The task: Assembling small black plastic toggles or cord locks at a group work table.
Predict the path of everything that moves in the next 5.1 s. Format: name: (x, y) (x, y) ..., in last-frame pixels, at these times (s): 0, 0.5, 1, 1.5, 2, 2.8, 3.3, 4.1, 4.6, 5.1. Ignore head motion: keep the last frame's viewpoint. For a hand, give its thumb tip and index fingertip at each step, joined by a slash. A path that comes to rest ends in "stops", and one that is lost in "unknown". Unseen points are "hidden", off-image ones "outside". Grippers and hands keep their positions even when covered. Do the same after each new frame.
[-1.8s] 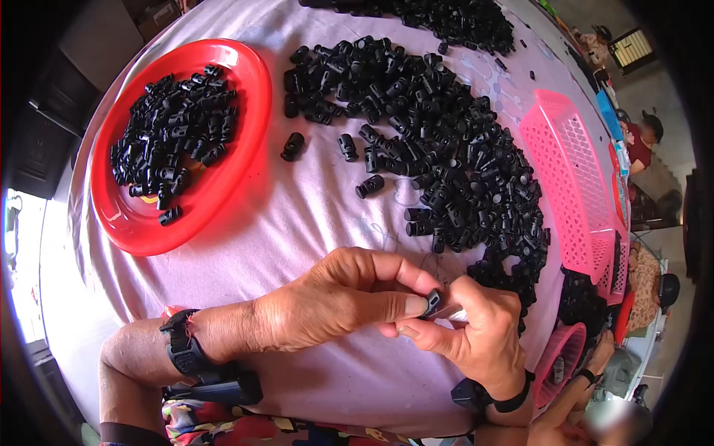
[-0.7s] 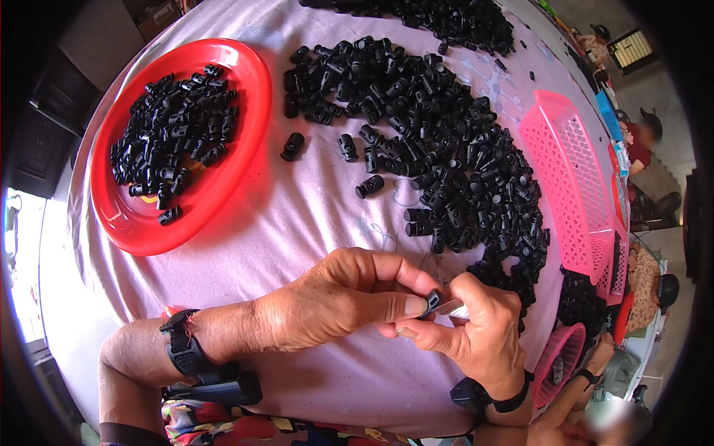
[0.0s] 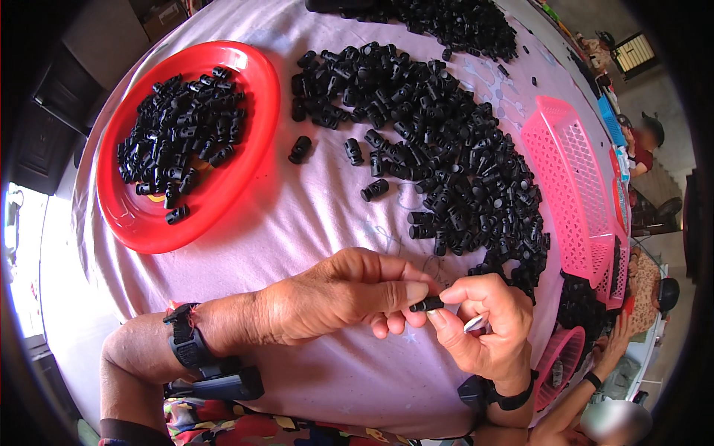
small white-handled trimming knife: (474, 323) (477, 324) (463, 346) (466, 319) (458, 311) (458, 311) (459, 311) (457, 312) (453, 316) (458, 312)
left hand: (418, 293)/(432, 290) (419, 287)/(436, 280) (422, 285)/(442, 280) (422, 300)/(446, 288) stops
right hand: (435, 312)/(448, 295) (436, 311)/(452, 287) (431, 311)/(442, 296) (405, 331)/(455, 315) (400, 329)/(450, 305) (399, 332)/(452, 304) (399, 332)/(451, 303) (404, 329)/(447, 305) (402, 330)/(444, 308) (400, 333)/(454, 309)

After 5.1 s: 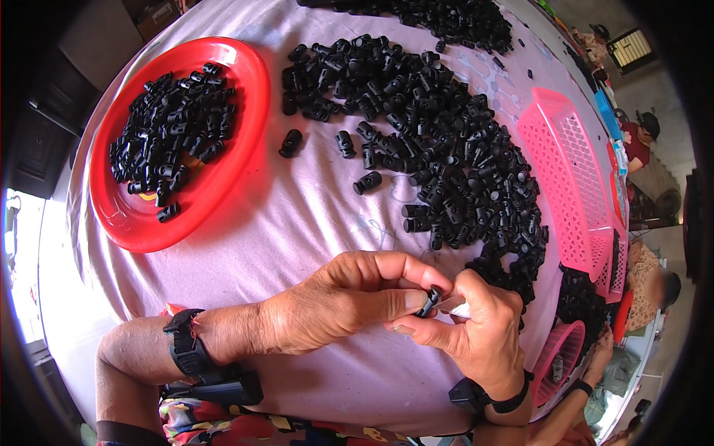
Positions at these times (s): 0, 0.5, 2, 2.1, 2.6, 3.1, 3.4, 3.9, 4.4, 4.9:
black plastic cord lock: (428, 302) (429, 302) (430, 297) (430, 296) (429, 288) (430, 296) (430, 301) (427, 288) (431, 298) (431, 296)
small white-handled trimming knife: (455, 307) (454, 307) (480, 325) (480, 327) (462, 348) (476, 333) (472, 331) (461, 326) (470, 329) (477, 321)
right hand: (396, 329)/(451, 304) (400, 325)/(445, 301) (420, 319)/(447, 274) (417, 319)/(447, 271) (427, 308)/(443, 283) (412, 322)/(455, 312) (412, 319)/(449, 278) (417, 314)/(433, 269) (424, 316)/(439, 273) (420, 316)/(452, 279)

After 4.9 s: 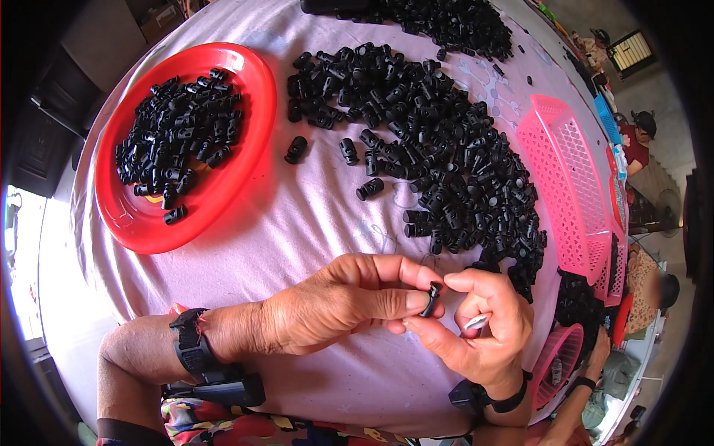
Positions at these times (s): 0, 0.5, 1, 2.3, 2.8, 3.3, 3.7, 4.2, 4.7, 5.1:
small white-handled trimming knife: (475, 322) (460, 312) (459, 311) (469, 324) (467, 330) (473, 327) (470, 330) (468, 319) (459, 311) (458, 312)
left hand: (417, 300)/(437, 289) (419, 307)/(439, 293) (418, 308)/(438, 293) (417, 298)/(437, 284) (424, 312)/(440, 294) (423, 316)/(444, 296) (424, 314)/(445, 296) (415, 302)/(436, 293) (417, 307)/(438, 296) (416, 310)/(438, 297)
right hand: (420, 318)/(451, 282) (399, 327)/(456, 307) (398, 331)/(456, 310) (414, 320)/(453, 278) (423, 319)/(440, 280) (426, 318)/(445, 277) (425, 319)/(441, 279) (407, 328)/(455, 300) (398, 331)/(457, 308) (397, 331)/(456, 309)

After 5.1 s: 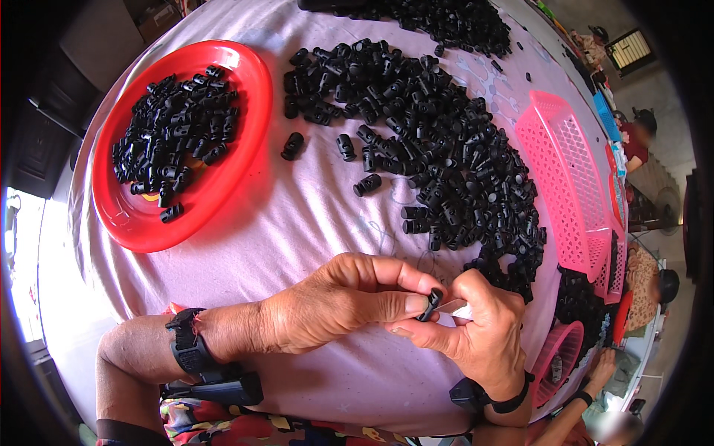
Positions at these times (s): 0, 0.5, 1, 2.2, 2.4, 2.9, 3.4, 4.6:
small white-handled trimming knife: (457, 309) (457, 308) (455, 308) (455, 308) (452, 309) (451, 313) (483, 319) (517, 263)
left hand: (414, 308)/(436, 294) (415, 305)/(436, 294) (414, 305)/(436, 294) (415, 304)/(437, 293) (414, 303)/(436, 292) (415, 303)/(435, 291) (413, 302)/(433, 294) (165, 125)/(174, 102)
right hand: (395, 329)/(455, 306) (398, 328)/(453, 305) (396, 327)/(449, 305) (399, 324)/(450, 305) (396, 325)/(448, 309) (397, 328)/(450, 312) (434, 307)/(444, 284) (499, 248)/(507, 244)

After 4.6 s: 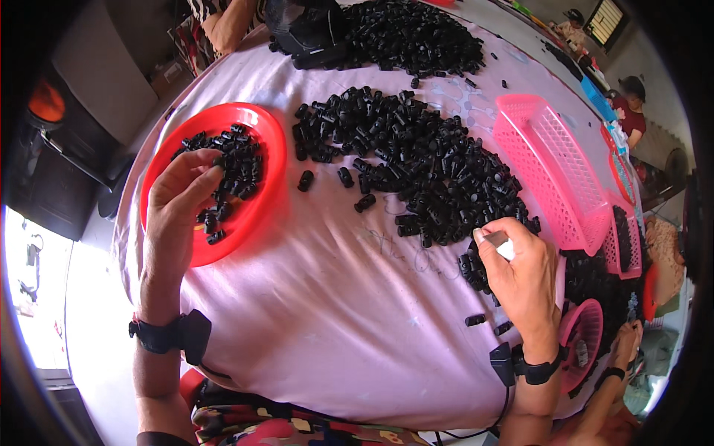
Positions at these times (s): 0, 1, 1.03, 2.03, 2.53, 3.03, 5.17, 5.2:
small white-handled trimming knife: (503, 248) (466, 280) (466, 282) (475, 288) (477, 284) (475, 286) (450, 292) (451, 292)
black plastic cord lock: (408, 231) (399, 249) (401, 252) (428, 278) (425, 282) (426, 281) (429, 286) (429, 286)
left hand: (212, 169)/(216, 153) (387, 259)/(402, 242) (389, 263)/(403, 246) (415, 283)/(421, 272) (413, 281)/(424, 279) (410, 282)/(428, 272) (418, 293)/(434, 281) (418, 293)/(434, 281)
right hand: (483, 238)/(491, 233) (441, 276)/(450, 262) (440, 277)/(448, 260) (436, 291)/(437, 270) (440, 286)/(435, 268) (434, 288)/(445, 267) (407, 311)/(454, 297) (407, 311)/(454, 296)

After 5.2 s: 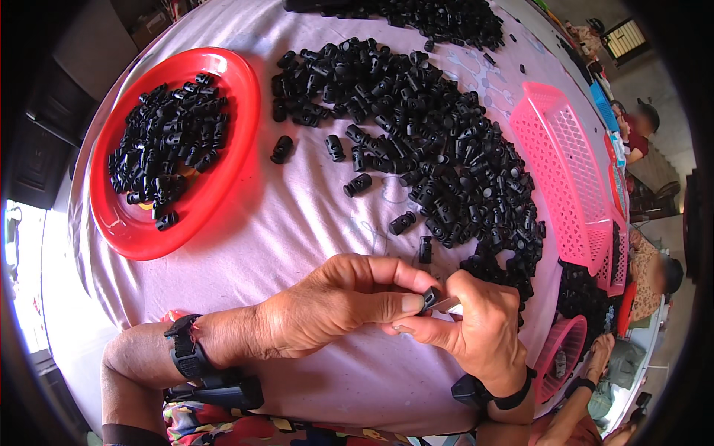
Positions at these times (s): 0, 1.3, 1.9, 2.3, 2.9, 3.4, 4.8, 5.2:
small white-handled trimming knife: (450, 306) (446, 314) (451, 306) (480, 320) (480, 316) (463, 345) (453, 308) (452, 308)
left hand: (414, 308)/(431, 291) (412, 309)/(433, 292) (412, 308)/(432, 292) (410, 293)/(433, 282) (410, 285)/(434, 273) (416, 286)/(438, 280) (417, 302)/(444, 287) (418, 301)/(444, 286)
right hand: (397, 323)/(452, 309) (393, 328)/(448, 314) (394, 330)/(453, 305) (432, 316)/(454, 292) (436, 301)/(453, 278) (421, 312)/(438, 294) (391, 331)/(450, 304) (393, 325)/(449, 304)

